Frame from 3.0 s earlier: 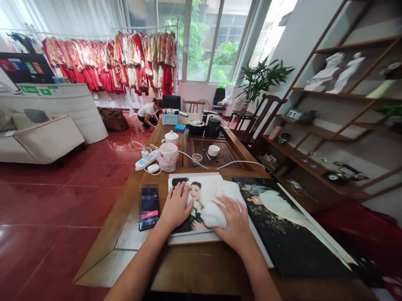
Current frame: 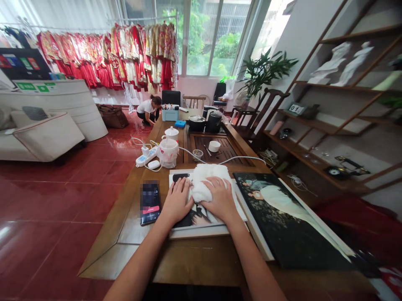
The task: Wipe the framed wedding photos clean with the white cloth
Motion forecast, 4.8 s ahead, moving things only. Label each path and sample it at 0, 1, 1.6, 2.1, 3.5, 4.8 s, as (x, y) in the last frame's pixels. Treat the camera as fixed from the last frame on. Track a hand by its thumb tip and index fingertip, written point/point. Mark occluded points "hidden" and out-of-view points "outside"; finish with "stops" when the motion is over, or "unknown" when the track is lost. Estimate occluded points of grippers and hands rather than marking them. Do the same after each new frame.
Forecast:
white cloth: (210, 183) (214, 190) (212, 186) (218, 199) (217, 182) (227, 199)
right hand: (200, 199)/(201, 184) (202, 209)/(203, 192) (202, 202)/(202, 186) (207, 219)/(205, 199) (207, 197)/(207, 181) (217, 216)/(215, 197)

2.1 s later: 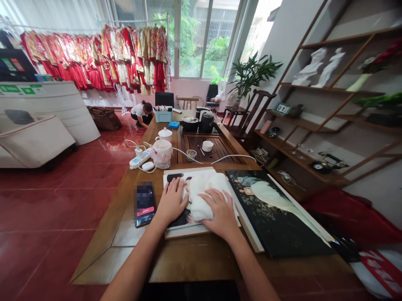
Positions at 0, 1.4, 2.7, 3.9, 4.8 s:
white cloth: (210, 196) (210, 180) (219, 196) (213, 198) (212, 199)
right hand: (201, 216)/(199, 197) (201, 195)/(200, 180) (211, 212)/(208, 194) (202, 216)/(201, 197) (204, 220)/(200, 199)

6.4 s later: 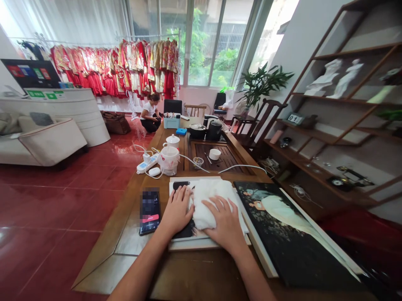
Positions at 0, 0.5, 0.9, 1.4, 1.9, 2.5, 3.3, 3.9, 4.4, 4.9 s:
white cloth: (215, 203) (213, 198) (214, 204) (212, 196) (215, 209) (211, 196) (215, 192) (216, 194) (223, 211) (215, 190)
right hand: (206, 225)/(202, 203) (205, 218)/(202, 198) (206, 226)/(201, 204) (204, 215)/(202, 196) (207, 232)/(201, 209) (203, 216)/(201, 197) (206, 210)/(205, 193) (208, 212)/(207, 194) (215, 232)/(210, 210) (206, 206)/(206, 191)

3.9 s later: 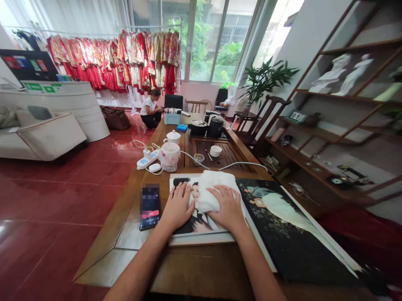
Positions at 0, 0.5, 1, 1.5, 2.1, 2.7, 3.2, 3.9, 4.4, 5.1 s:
white cloth: (217, 191) (224, 208) (216, 187) (220, 200) (222, 211) (216, 194) (217, 194) (217, 202) (214, 198) (213, 188)
right hand: (209, 209)/(208, 191) (215, 229)/(211, 207) (207, 203)/(207, 187) (211, 221)/(207, 201) (211, 232)/(207, 209) (207, 215)/(204, 195) (210, 214)/(206, 194) (211, 226)/(205, 204) (206, 219)/(203, 199) (205, 207)/(203, 190)

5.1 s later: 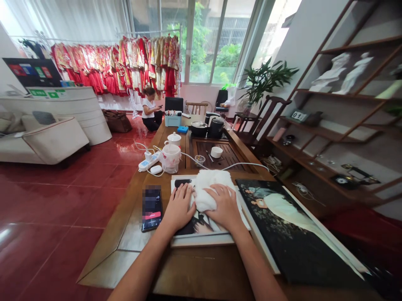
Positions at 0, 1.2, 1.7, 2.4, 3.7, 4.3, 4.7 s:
white cloth: (214, 189) (225, 207) (221, 190) (221, 190) (219, 207) (214, 192) (221, 214)
right hand: (206, 207)/(204, 191) (217, 230)/(212, 208) (211, 207)/(210, 192) (210, 208)/(211, 192) (208, 229)/(206, 208) (204, 208)/(204, 193) (211, 235)/(207, 213)

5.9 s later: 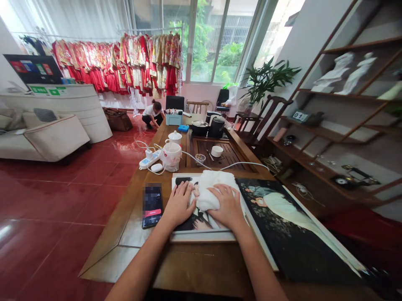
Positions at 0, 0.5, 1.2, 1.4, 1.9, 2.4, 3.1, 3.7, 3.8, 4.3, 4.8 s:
white cloth: (216, 190) (223, 206) (217, 188) (225, 201) (225, 196) (229, 199) (224, 185) (224, 195) (221, 188) (226, 209) (214, 187)
right hand: (209, 207)/(207, 191) (212, 227)/(209, 206) (208, 204)/(208, 189) (215, 221)/(212, 202) (215, 212)/(214, 197) (216, 214)/(216, 199) (211, 199)/(213, 186) (213, 211)/(212, 196) (211, 204)/(211, 190) (215, 229)/(212, 209) (204, 204)/(204, 190)

